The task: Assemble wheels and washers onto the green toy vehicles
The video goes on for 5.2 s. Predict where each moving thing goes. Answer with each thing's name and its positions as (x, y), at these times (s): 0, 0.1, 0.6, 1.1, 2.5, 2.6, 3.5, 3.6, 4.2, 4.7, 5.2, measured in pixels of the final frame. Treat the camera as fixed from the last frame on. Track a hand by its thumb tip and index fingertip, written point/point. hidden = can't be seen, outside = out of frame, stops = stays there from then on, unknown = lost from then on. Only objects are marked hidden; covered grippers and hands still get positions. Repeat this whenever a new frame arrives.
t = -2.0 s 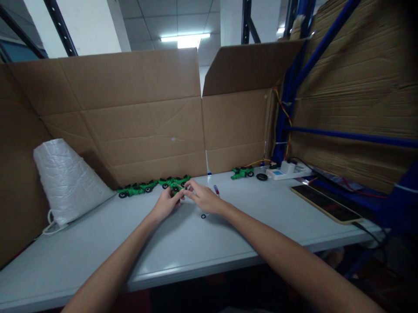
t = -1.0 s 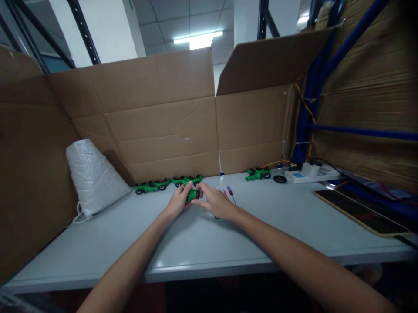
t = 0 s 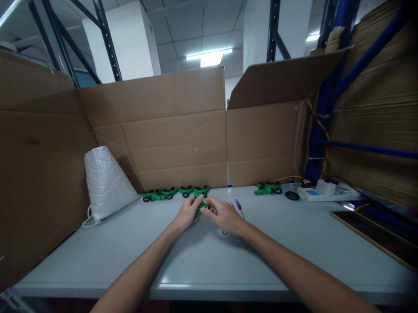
green toy vehicle: (201, 208) (201, 207) (201, 205) (203, 203) (202, 201) stops
right hand: (204, 209)/(208, 211) (204, 209)/(208, 210) (207, 203)/(210, 207) (213, 197)/(215, 202) (209, 206)/(209, 200) (211, 201)/(209, 198) (209, 205)/(209, 197) (209, 204)/(210, 197) (208, 200)/(210, 200) (209, 200)/(210, 204) (208, 204)/(210, 199)

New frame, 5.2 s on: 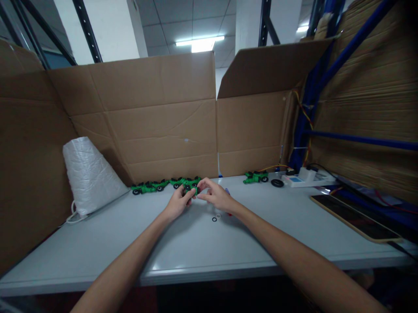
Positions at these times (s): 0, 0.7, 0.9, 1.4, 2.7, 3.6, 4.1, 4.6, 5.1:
right hand: (197, 194)/(199, 190) (199, 189)/(201, 198) (199, 189)/(200, 194) (197, 191)/(200, 193) (197, 196)/(198, 187) (198, 191)/(199, 199) (198, 191)/(200, 198) (198, 190)/(198, 191) (197, 191)/(198, 187)

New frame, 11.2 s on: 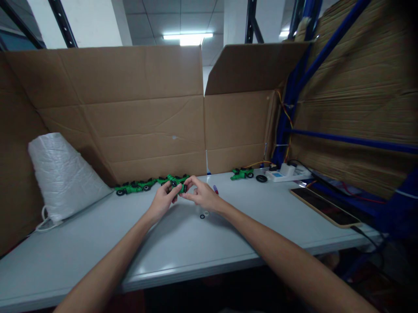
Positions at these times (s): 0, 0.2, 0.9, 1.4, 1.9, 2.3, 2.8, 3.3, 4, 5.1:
right hand: (182, 193)/(185, 187) (185, 187)/(187, 195) (183, 192)/(185, 185) stops

